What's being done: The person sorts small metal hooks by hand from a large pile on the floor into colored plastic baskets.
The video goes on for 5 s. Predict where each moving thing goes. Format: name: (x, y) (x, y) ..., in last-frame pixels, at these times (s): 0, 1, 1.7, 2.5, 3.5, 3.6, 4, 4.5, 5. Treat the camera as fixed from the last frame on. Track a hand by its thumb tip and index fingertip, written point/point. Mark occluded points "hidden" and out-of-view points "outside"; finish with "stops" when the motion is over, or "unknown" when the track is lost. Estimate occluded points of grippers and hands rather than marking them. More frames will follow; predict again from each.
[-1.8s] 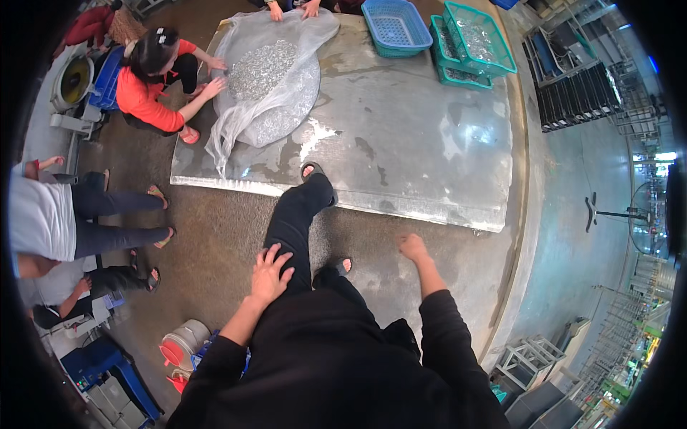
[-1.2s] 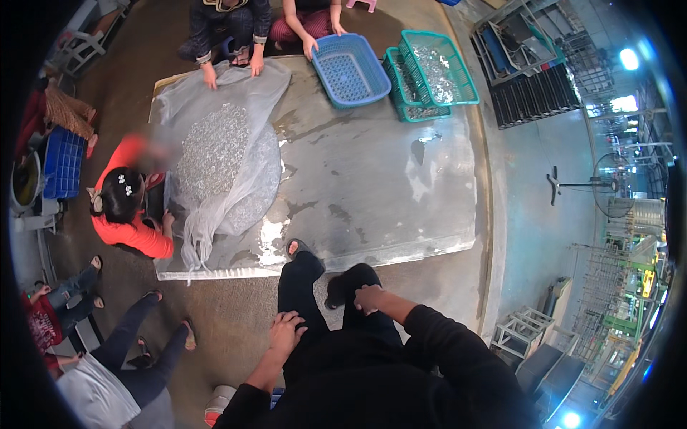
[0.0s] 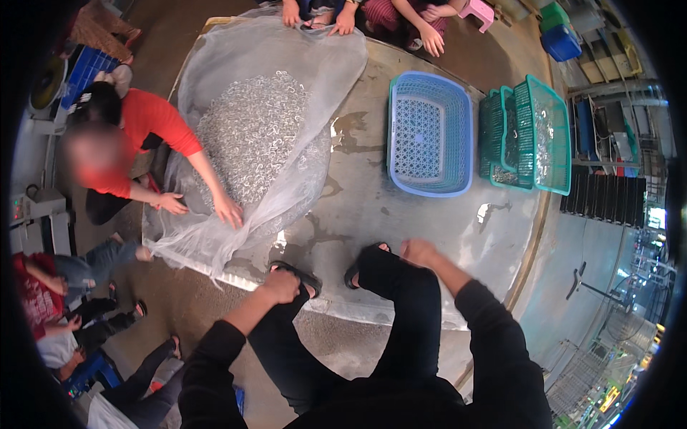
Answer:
blue plastic basket: (430, 134) (423, 142) (471, 235) (478, 247) (522, 215) (518, 217) (462, 156) (393, 108) (371, 96)
green plastic basket: (420, 149) (420, 149) (420, 149) (420, 149) (409, 149) (409, 149) (415, 175) (420, 196) (428, 187)
left hand: (297, 294)/(292, 290) (318, 214)/(317, 208) (322, 219)/(322, 213) (389, 199)/(397, 181) (382, 166)/(383, 159) (383, 167)/(384, 160) (389, 223)/(391, 220) (396, 235)/(407, 228) (391, 221)/(395, 214)
right hand: (404, 255)/(406, 254) (395, 195)/(400, 181) (485, 275)/(489, 264) (495, 301)/(504, 291) (528, 290)/(545, 279) (526, 290)/(540, 278) (468, 188)/(472, 173) (377, 128)/(371, 117) (359, 141)/(354, 115)

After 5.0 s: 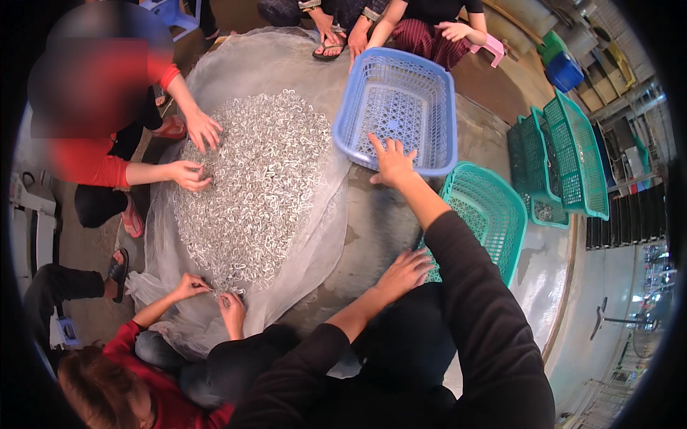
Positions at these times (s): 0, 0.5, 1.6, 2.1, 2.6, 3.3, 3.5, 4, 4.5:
blue plastic basket: (396, 112) (397, 121) (439, 130) (398, 180) (400, 197) (405, 200) stops
green plastic basket: (478, 223) (469, 244) (481, 261) stops
white mesh net: (252, 184) (252, 184) (260, 217) (269, 225) (265, 267) stops
handful of small metal hooks: hidden hidden hidden hidden hidden hidden hidden (321, 264) (297, 245)
left hand: (422, 276)/(428, 267) (329, 231)/(333, 221) (335, 300)/(346, 273) (375, 306)/(393, 282) (333, 308)/(331, 297) (296, 261)/(292, 252) (299, 262)/(296, 247) (277, 285)/(277, 281) (273, 273)/(276, 267)
right hand: (379, 171)/(374, 135) (418, 249)/(423, 245) (440, 157)/(439, 143) (388, 256)/(384, 250) (363, 263)/(362, 250) (319, 261)/(310, 247) (307, 251)/(298, 237) (317, 266)/(315, 261) (293, 253)/(298, 247)

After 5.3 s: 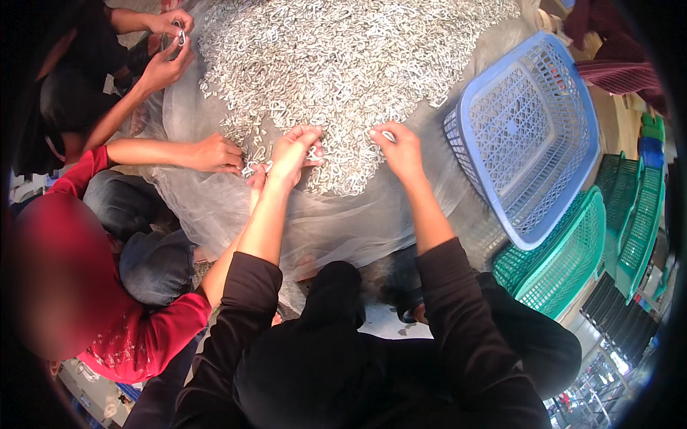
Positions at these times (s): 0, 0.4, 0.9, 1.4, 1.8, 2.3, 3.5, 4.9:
handful of small metal hooks: (385, 136) (380, 151) (390, 162) (390, 157) (374, 154) (458, 155) (516, 148) (516, 148)
handful of small metal hooks: hidden hidden hidden hidden hidden hidden (327, 156) (346, 171)
left hand: (318, 131)/(321, 133) (330, 146)/(326, 144) (333, 151)/(334, 147) (337, 150)/(330, 155) (369, 166)/(368, 153) (364, 112)/(367, 94) (321, 146)/(323, 148) (354, 154)/(361, 153)
right hand: (373, 134)/(379, 130) (373, 156)/(378, 147) (394, 147)/(382, 145) (407, 133)/(380, 138) (386, 135)/(357, 138) (493, 130)/(464, 124) (388, 156)/(389, 150) (406, 162)/(404, 159)

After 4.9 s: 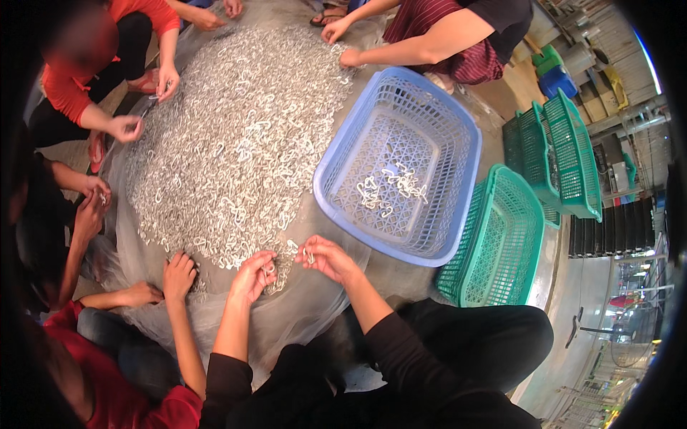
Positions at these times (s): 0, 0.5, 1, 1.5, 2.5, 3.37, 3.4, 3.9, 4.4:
handful of small metal hooks: (267, 273) (277, 272) (271, 281) (274, 276) (264, 268) (257, 270) (254, 270) (242, 251) (250, 244)
left hand: (267, 258)/(274, 255) (275, 265)/(282, 260) (271, 259)/(278, 258) (274, 262)/(280, 255) (259, 256)/(271, 249) (249, 254)/(262, 248) (247, 254)/(261, 248) (248, 244)/(249, 246) (258, 240)/(258, 240)
right hand: (308, 248)/(306, 246) (301, 246)/(289, 253) (395, 205)/(396, 199) (391, 214)/(395, 205) (396, 210)/(393, 205) (395, 209)/(397, 202) (394, 208)/(397, 201) (288, 237)/(290, 231) (301, 244)/(305, 239)

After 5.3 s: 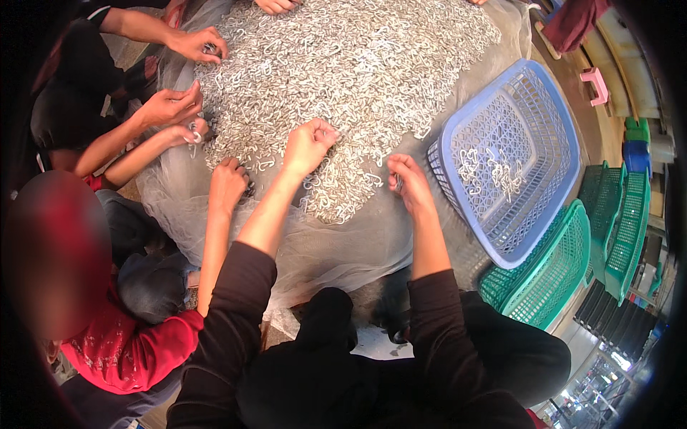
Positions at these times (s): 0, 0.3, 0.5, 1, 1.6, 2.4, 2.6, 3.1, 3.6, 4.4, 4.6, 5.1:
handful of small metal hooks: (323, 135) (292, 175) (281, 188) (285, 177) (294, 165) (295, 180) (295, 183) (300, 184) (317, 191) (325, 192) (312, 188) (293, 192)
left hand: (335, 135)/(330, 137) (290, 156)/(298, 152) (278, 162)/(286, 164) (302, 173)/(298, 173) (310, 160)/(308, 161) (308, 181)/(297, 176) (312, 185)/(305, 178) (296, 161)/(306, 162) (311, 165)/(324, 167) (318, 167)/(335, 169) (304, 164)/(317, 165) (283, 168)/(294, 167)
right hand: (391, 164)/(390, 163) (375, 162)/(384, 163) (381, 172)/(379, 172) (339, 146)/(348, 143) (374, 166)/(372, 163) (359, 145)/(358, 146) (390, 160)/(387, 160) (369, 165)/(371, 159) (329, 180)/(328, 168) (371, 176)/(376, 173) (377, 183)/(384, 181) (379, 189)/(387, 181)

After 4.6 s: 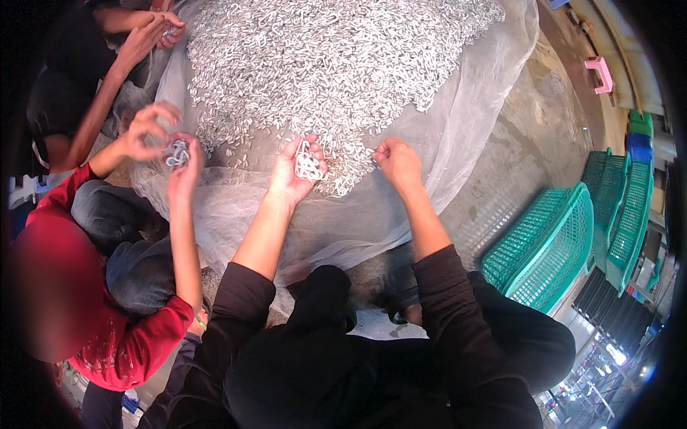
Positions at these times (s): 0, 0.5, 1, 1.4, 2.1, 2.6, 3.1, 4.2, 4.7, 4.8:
handful of small metal hooks: (308, 162) (288, 166) (285, 179) (283, 188) (277, 193) (272, 196) (271, 196) (276, 208) (278, 205) (284, 206)
small bunch of metal hooks: hidden (381, 155) (372, 153) (364, 154) (314, 134) (319, 119) (347, 144) (346, 163) (334, 147) (334, 153)
left hand: (299, 137)/(313, 138) (277, 141)/(289, 140) unknown
right hand: (376, 156)/(384, 155) (378, 162)/(387, 154) (369, 145)/(368, 141) (358, 141)/(358, 143) (303, 145)/(306, 140) (307, 126)/(307, 125) (338, 131)/(338, 131) (338, 140)/(328, 143) (324, 154)/(338, 147) (322, 160)/(333, 150)

